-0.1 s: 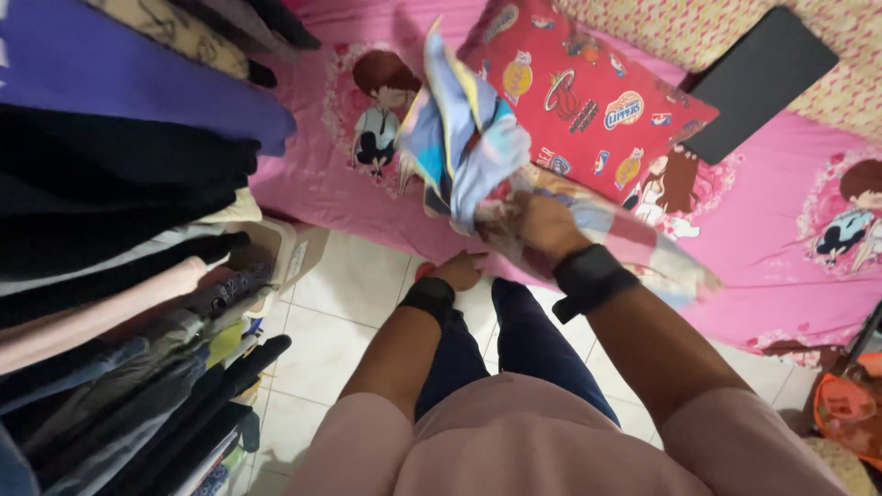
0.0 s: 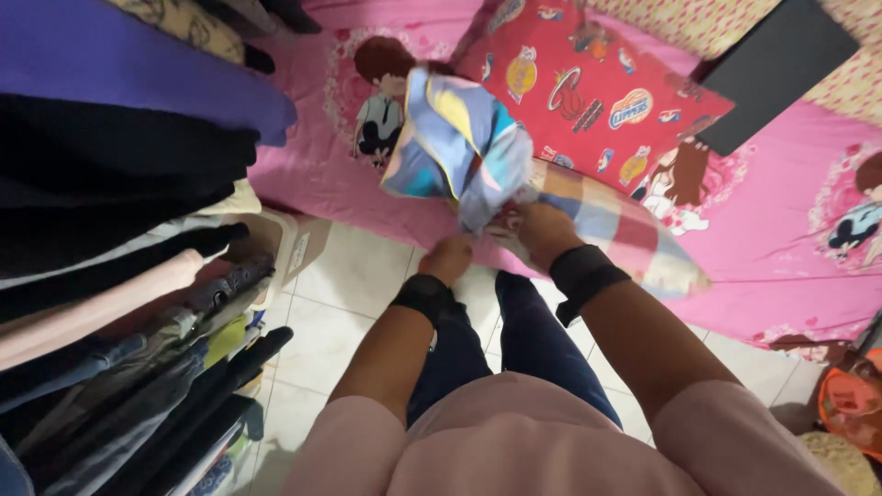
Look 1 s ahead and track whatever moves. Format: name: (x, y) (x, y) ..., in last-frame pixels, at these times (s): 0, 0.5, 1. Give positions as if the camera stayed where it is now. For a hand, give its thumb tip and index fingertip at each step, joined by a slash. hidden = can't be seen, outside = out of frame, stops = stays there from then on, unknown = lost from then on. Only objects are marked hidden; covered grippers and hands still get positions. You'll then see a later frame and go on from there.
blue patterned pillowcase: (459, 143) (436, 143) (430, 172)
checkered pillow: (606, 231) (569, 236) (540, 255)
left hand: (472, 251)/(475, 244) (468, 221)/(458, 197) (483, 240)/(472, 219)
right hand: (518, 225)/(519, 216) (503, 240)/(499, 228) (503, 207)/(498, 197)

